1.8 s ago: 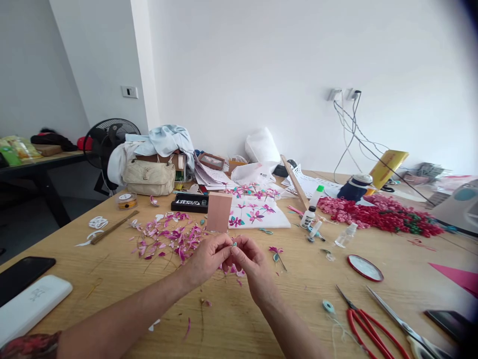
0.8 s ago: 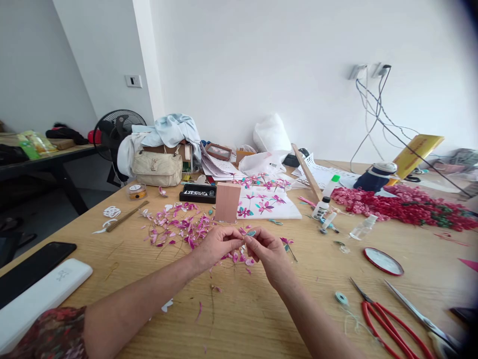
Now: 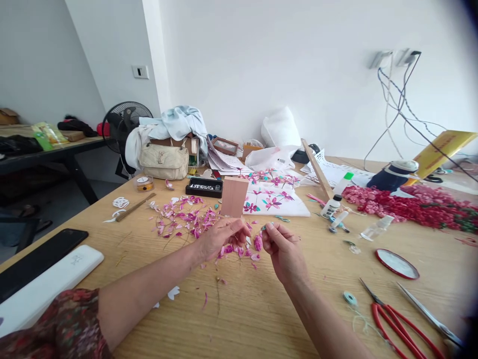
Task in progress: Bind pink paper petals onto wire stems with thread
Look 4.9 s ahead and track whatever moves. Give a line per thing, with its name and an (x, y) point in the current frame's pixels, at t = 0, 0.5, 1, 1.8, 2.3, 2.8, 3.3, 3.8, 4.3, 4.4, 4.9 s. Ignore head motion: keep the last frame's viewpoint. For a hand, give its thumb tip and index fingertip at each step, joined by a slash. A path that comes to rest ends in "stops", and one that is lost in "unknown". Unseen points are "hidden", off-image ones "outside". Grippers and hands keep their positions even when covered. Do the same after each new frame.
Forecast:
teal thread-wrapped leaf on wire: (264, 228) (262, 231) (253, 231) (250, 237) (264, 228) (265, 228) (269, 225) (274, 223) (269, 225) stops
left hand: (243, 221)/(250, 237) (253, 242)/(247, 243) (255, 237)/(251, 241) (255, 240)/(248, 246) (252, 238)/(247, 242) (253, 240)/(247, 245) (253, 237)/(246, 244) (245, 222)/(249, 234) (252, 235)/(247, 242) stops
right hand: (266, 223)/(268, 237) (265, 224)/(267, 236) (259, 227)/(260, 241) (252, 231)/(255, 243) (267, 223)/(268, 235) (253, 232)/(258, 241) (252, 231)/(255, 238) stops

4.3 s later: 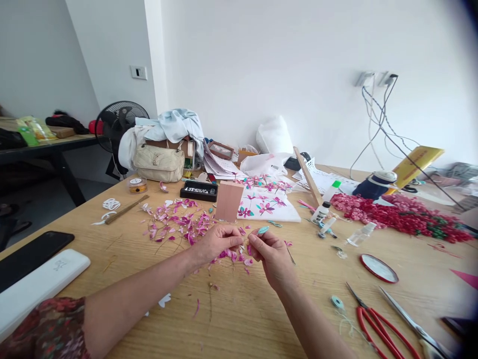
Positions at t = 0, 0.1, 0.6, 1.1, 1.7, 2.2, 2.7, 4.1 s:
teal thread-wrapped leaf on wire: (262, 230) (263, 231) (262, 229) (325, 206) hidden hidden hidden hidden
left hand: (246, 240)/(240, 247) (246, 239)/(240, 247) (247, 240)/(241, 246) (269, 264)/(270, 274) (300, 241)/(297, 233) (296, 231)/(292, 224) stops
right hand: (249, 235)/(251, 242) (250, 234)/(251, 241) (249, 235)/(251, 242) (312, 207)/(314, 211) (299, 208)/(302, 207) (296, 210)/(299, 208) unknown

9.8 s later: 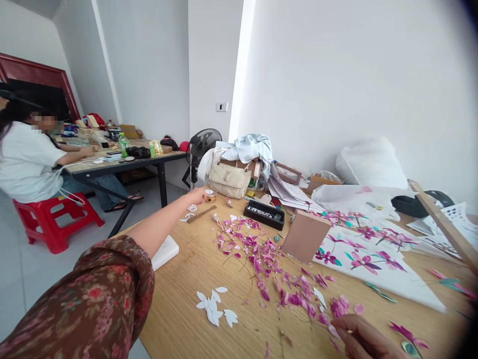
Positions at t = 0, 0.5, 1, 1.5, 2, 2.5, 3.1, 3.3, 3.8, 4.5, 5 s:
thin golden thread: hidden (256, 204) (360, 270) (371, 298) (365, 289) (358, 290) (366, 298) (359, 290) (350, 281) (348, 274) (345, 284)
left hand: (211, 196)/(210, 194) (257, 203)/(256, 205) (354, 280)/(354, 285) (367, 297)/(362, 303) (382, 291)/(370, 290) (368, 280)/(345, 285) (385, 299)/(369, 298) (375, 286)/(356, 290) (350, 255)/(339, 266) (351, 250)/(339, 259) (358, 252)/(344, 263)

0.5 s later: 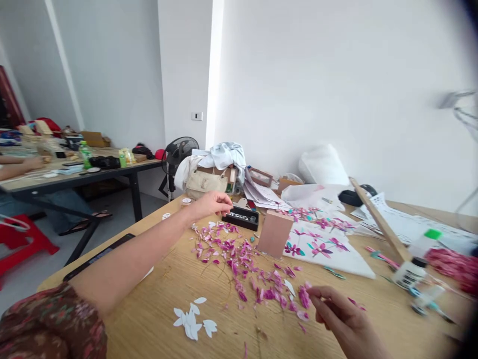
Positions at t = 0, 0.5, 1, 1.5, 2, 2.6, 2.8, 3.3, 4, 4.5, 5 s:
thin golden thread: (230, 208) (312, 257) (321, 278) (315, 271) (310, 273) (317, 279) (312, 273) (305, 267) (304, 262) (302, 270) (301, 267)
left hand: (231, 208)/(231, 210) (309, 265)/(309, 270) (318, 279)/(316, 284) (325, 271)/(319, 272) (316, 263)/(301, 271) (328, 277)/(319, 279) (321, 267)/(310, 274) (303, 244)/(297, 256) (303, 240)/(296, 250) (308, 242)/(300, 252) (309, 244)/(301, 255)
right hand: (311, 299)/(306, 296) (319, 259)/(316, 262) (329, 272)/(329, 282) (315, 283)/(315, 293) (315, 290)/(318, 300) (318, 283)/(321, 298) (316, 284)/(318, 297) (315, 287)/(316, 296) (312, 282)/(310, 281) (311, 283)/(292, 288) (315, 275)/(304, 292)

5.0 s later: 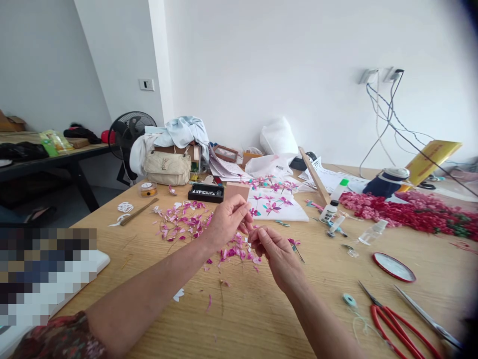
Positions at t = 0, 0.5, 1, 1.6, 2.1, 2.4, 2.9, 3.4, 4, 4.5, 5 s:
left hand: (254, 204)/(249, 214) (255, 206)/(251, 217) (250, 203)/(247, 213) (260, 215)/(254, 221) (262, 222)/(258, 223) (263, 224)/(258, 223) (262, 228)/(259, 226) (259, 227)/(257, 225) (259, 224)/(258, 223) (255, 218)/(255, 217) (252, 216)/(253, 213)
right hand: (260, 228)/(253, 243) (244, 237)/(249, 244) (251, 235)/(253, 244) (257, 232)/(256, 239) (258, 232)/(258, 242) (258, 232)/(258, 241) (257, 233)/(258, 242) (256, 233)/(258, 241) (260, 230)/(261, 239) stops

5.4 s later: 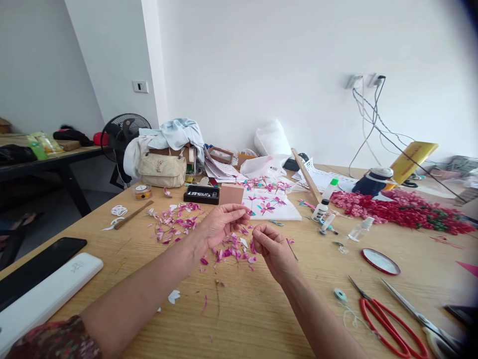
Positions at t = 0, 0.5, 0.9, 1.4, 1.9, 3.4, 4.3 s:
thin golden thread: (251, 221) (248, 218) (241, 209) (218, 202) (218, 217) (267, 215) (260, 220)
left hand: (248, 213)/(248, 212) (240, 204)/(240, 209) (222, 189)/(224, 190) (164, 168)/(162, 172) (153, 195)/(152, 195) (253, 195)/(254, 206) (262, 208)/(261, 213)
right hand: (254, 229)/(256, 238) (253, 230)/(257, 239) (256, 229)/(259, 237) (263, 227)/(266, 235) (261, 230)/(262, 238) (277, 224)/(278, 234) (264, 226)/(261, 235)

